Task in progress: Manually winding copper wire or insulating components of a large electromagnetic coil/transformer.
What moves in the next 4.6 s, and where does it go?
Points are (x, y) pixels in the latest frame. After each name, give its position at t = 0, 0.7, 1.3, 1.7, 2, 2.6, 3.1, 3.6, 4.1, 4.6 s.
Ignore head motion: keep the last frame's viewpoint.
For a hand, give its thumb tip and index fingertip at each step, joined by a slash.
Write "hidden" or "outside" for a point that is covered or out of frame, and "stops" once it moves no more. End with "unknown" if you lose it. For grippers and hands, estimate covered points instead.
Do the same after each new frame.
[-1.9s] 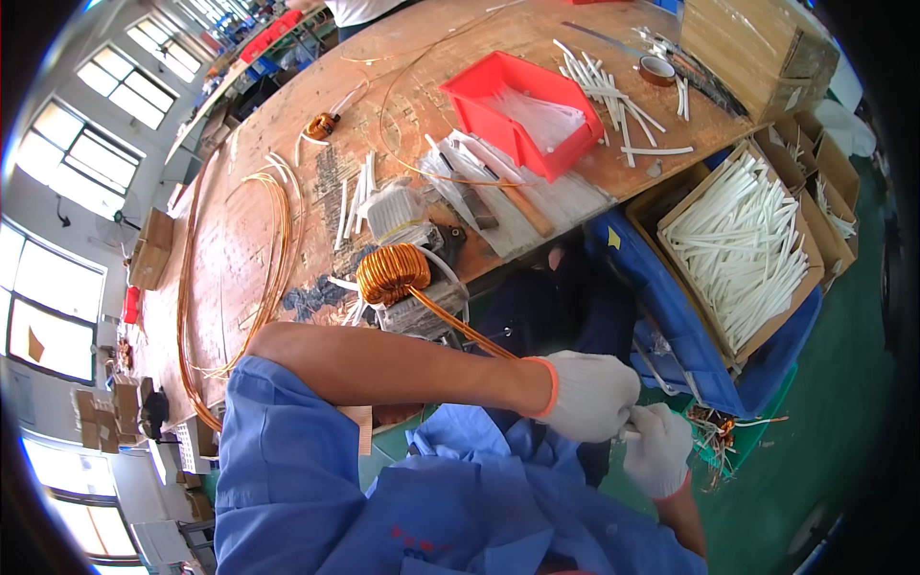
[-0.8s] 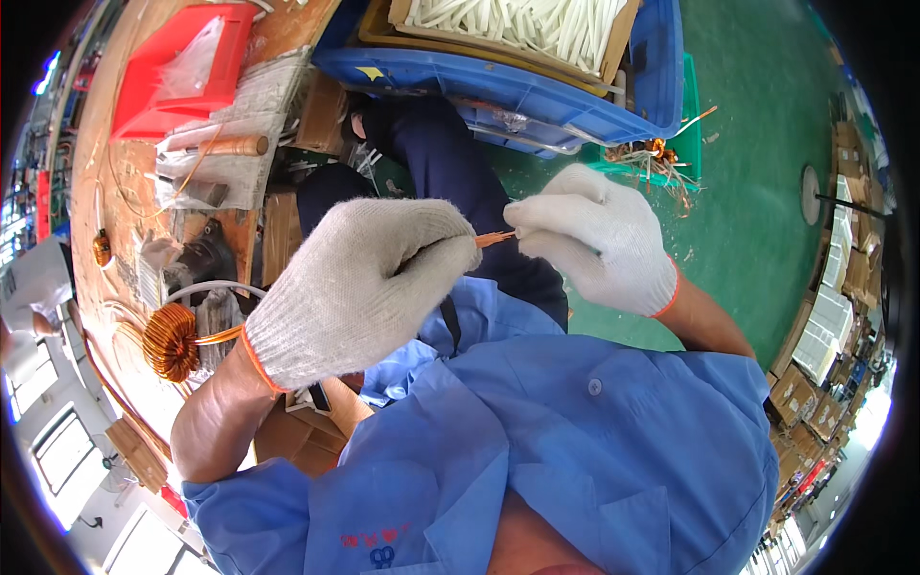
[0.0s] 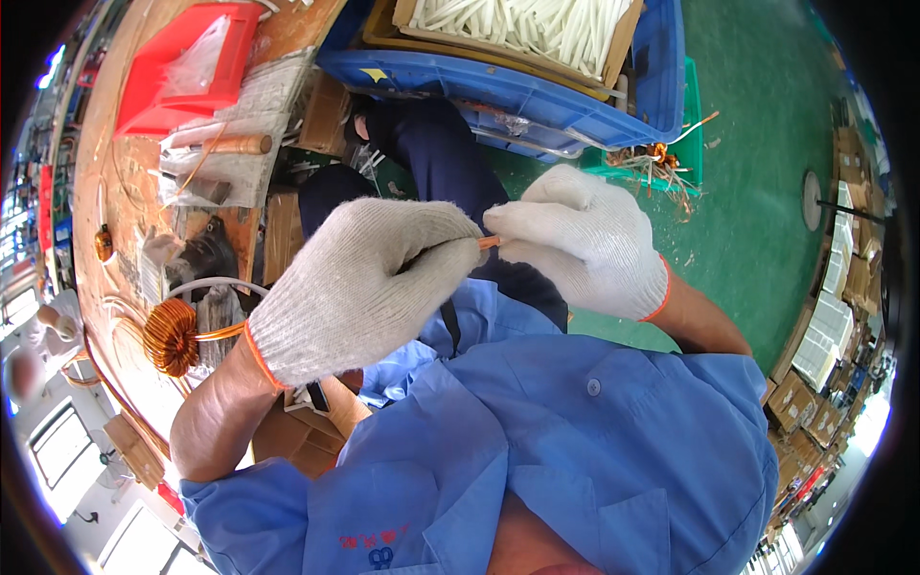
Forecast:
copper toroidal coil with thick leads: (171, 336) (171, 336) (171, 336) (171, 336) (171, 336) (171, 336) (171, 336) (171, 336) (171, 336) (189, 317)
long white insulating sleeve: hidden hidden hidden hidden hidden hidden hidden hidden (383, 315) (215, 337)
left hand: (463, 247)/(460, 253) (470, 241)/(469, 249) (488, 242)/(461, 250) (460, 247)/(457, 232) (440, 248)/(432, 241) (436, 262)/(433, 253) (291, 315)/(284, 300) (297, 310)/(305, 281) (166, 291)/(167, 270) (154, 283)/(166, 265)
right hand: (511, 254)/(492, 221) (512, 252)/(491, 218) (524, 228)/(502, 150) (533, 204)/(499, 144) (525, 195)/(493, 138) (508, 207)/(494, 200) (400, 232)/(397, 228) (436, 251)/(456, 271) (409, 326)/(409, 327) (235, 356)/(251, 357)

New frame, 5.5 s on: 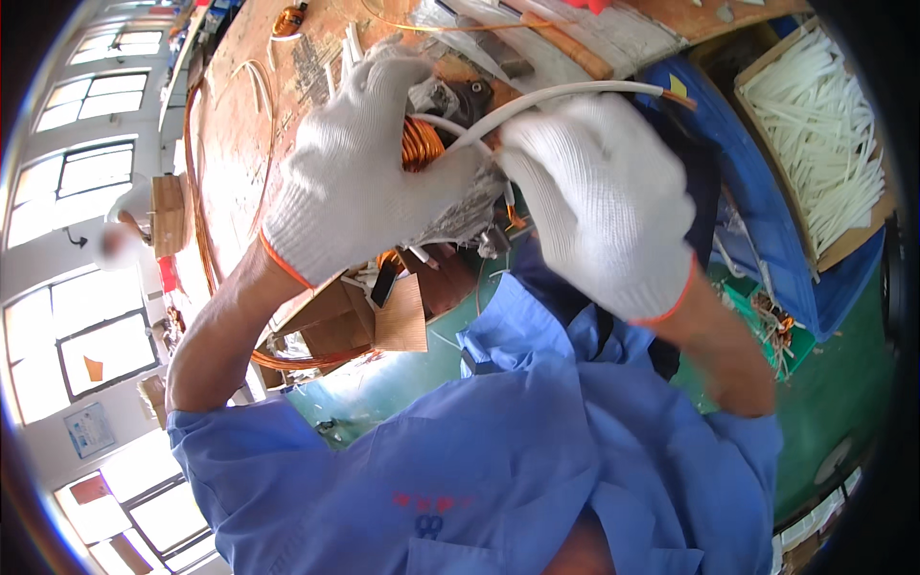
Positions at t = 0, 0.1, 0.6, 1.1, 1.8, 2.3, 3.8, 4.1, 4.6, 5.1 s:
copper toroidal coil with thick leads: (413, 144) (413, 142) (416, 150) (415, 153) (414, 140) hidden (390, 183) (382, 183) (387, 174) (389, 163)
long white insulating sleeve: (539, 96) (521, 75) (533, 87) (480, 20) (500, 23) (452, 17) hidden (451, 39) (430, 33) (409, 28)
white cable tie: hidden hidden hidden hidden (483, 145) (486, 95) hidden (514, 142) (506, 142) (490, 144)
left hand: (457, 147)/(432, 64) (453, 146)/(424, 64) (453, 156)/(422, 120) (450, 148)/(427, 122) (436, 149)/(424, 117) (444, 137)/(459, 112) (506, 103)/(473, 117) (486, 106)/(438, 127) (593, 44)/(581, 95) (430, 26)/(431, 31)
right hand: (520, 157)/(518, 139) (508, 173)/(505, 168) (564, 98)/(522, 84) outside (527, 170)/(511, 160) (474, 115)/(469, 56) (506, 148)/(505, 138) (550, 147)/(550, 144) (622, 136)/(563, 128) (546, 209)/(491, 277)

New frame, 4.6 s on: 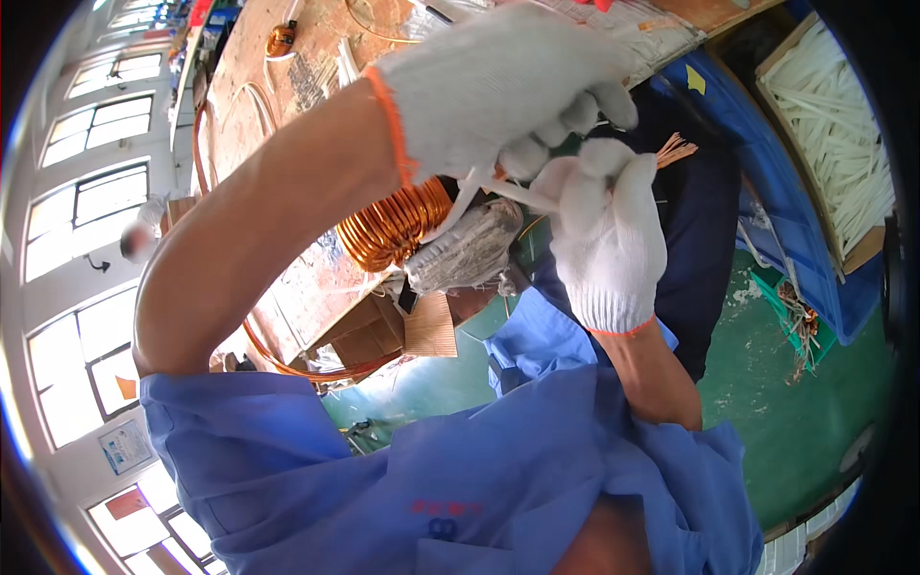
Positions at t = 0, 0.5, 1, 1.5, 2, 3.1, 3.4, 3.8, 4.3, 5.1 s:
copper toroidal coil with thick leads: (392, 221) (386, 246) (417, 198) (411, 197) hidden (377, 253) (381, 252) (398, 228) (396, 235) (243, 314)
long white insulating sleeve: (418, 61) (393, 58) (369, 56) (415, 46) (443, 52) (319, 63) (309, 132) (324, 113) (324, 113) (371, 399)
white cable tie: (513, 186) (491, 213) (472, 173) (496, 147) (520, 60) (451, 114) (492, 178) (497, 110) (354, 167) (368, 404)
left hand: (603, 54)/(594, 109) (412, 61)/(419, 57) (445, 203)/(421, 167) (471, 246)/(445, 121) (463, 165)/(412, 49) (304, 101)/(334, 139) (399, 288)/(359, 186) (428, 223)/(387, 190) (421, 224)/(392, 201) (183, 283)/(210, 231)
right hand: (641, 158)/(576, 156) (554, 287)/(503, 342) (513, 187)/(497, 167) (528, 132)/(524, 174) (485, 304)/(499, 219) (453, 315)/(456, 341) (514, 327)/(482, 338) (462, 342)/(450, 335) (348, 205)/(380, 221) (297, 378)/(297, 265)

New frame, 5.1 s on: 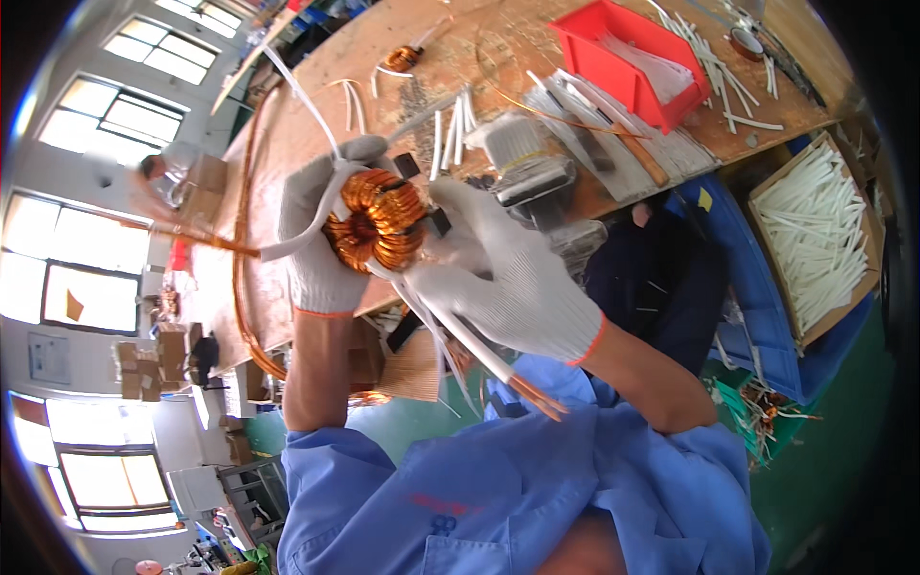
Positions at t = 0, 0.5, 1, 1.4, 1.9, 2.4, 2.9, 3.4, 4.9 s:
copper toroidal coil with thick leads: (375, 220) (577, 285) (726, 391) (789, 440) hidden hidden hidden hidden hidden
copper toroidal coil with black feet: (402, 59) (402, 59) (402, 59) (402, 59) (402, 59) (402, 59) (402, 58) (413, 54) (532, 189)
long white insulating sleeve: (463, 338) (498, 172) (774, 355) (828, 431) hidden hidden hidden hidden hidden
left hand: (323, 168)/(372, 145) (589, 190)/(582, 159) (672, 134)/(676, 75) (811, 385)/(834, 158) (461, 76)/outside (320, 62)/(308, 34) (423, 57)/(397, 64) (393, 34)/(406, 45) (531, 215)/(523, 162)
right hand: (424, 284)/(448, 204) (559, 331)/(599, 237) (707, 389)/(709, 386) (774, 433)/(768, 438) (725, 389)/(729, 384) (712, 327)/(723, 315) (513, 268)/(541, 225) (514, 261)/(532, 215) (520, 364)/(505, 337)

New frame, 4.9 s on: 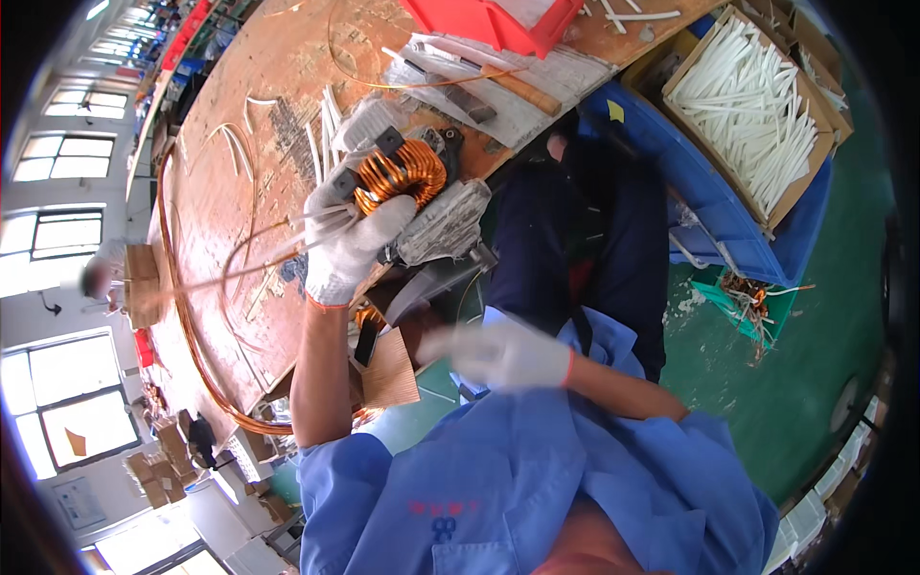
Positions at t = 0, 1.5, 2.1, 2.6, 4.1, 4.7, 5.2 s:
metal vise crank handle: (482, 259) (561, 224) (560, 209) (554, 201) hidden hidden hidden
curved length of copper wire: (252, 201) (252, 201) (246, 207) hidden (384, 462) (374, 472) (395, 452)
curved length of copper wire: (456, 327) (456, 327) (456, 327) (456, 327) (456, 327) (468, 399) (384, 449)
left hand: (406, 203)/(387, 148) (321, 236)/(290, 220) (248, 257)/(244, 263) (227, 431)/(242, 420) (404, 460)/(400, 452) (387, 469)/(388, 457) (473, 418)/(484, 410)
right hand: (464, 353)/(440, 330) (553, 219)/(555, 204) (572, 214)/(560, 194) (571, 206)/(567, 198) (489, 288)/(483, 280) (490, 337)/(487, 330) (423, 432)/(430, 437)

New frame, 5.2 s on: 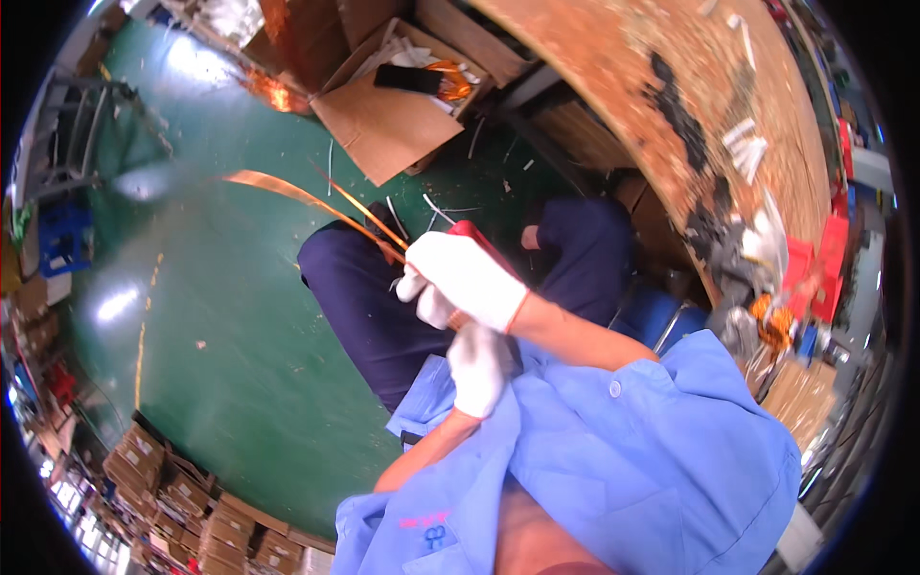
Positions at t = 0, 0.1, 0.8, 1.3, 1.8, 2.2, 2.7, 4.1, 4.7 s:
curved length of copper wire: (338, 216) (407, 266) (643, 374) (639, 363) (659, 373) (656, 404) (699, 435) (733, 438) (739, 432)
curved length of copper wire: (367, 213) (758, 457) (809, 453) (802, 417) (818, 468) (817, 523) (763, 483) (731, 434) (724, 419)
short white insulating sleeve: (741, 134) (741, 134) (741, 134) (741, 134) (726, 122) hidden hidden (702, 395) (690, 378)
left hand: (480, 326)/(489, 329) (534, 360)/(533, 337) (586, 218)/(605, 264) (731, 91)/(718, 102) (716, 113)/(704, 96) (706, 125)/(696, 111) (712, 368)/(688, 382) (711, 371)/(696, 389) (681, 386)/(693, 378)
right hand: (417, 260)/(414, 273) (456, 297)/(451, 299) (603, 400)/(617, 373) (607, 393)/(603, 377) (610, 406)/(610, 390) (612, 413)/(615, 397) (647, 410)/(638, 402) (685, 422)/(674, 426) (691, 415)/(683, 407)

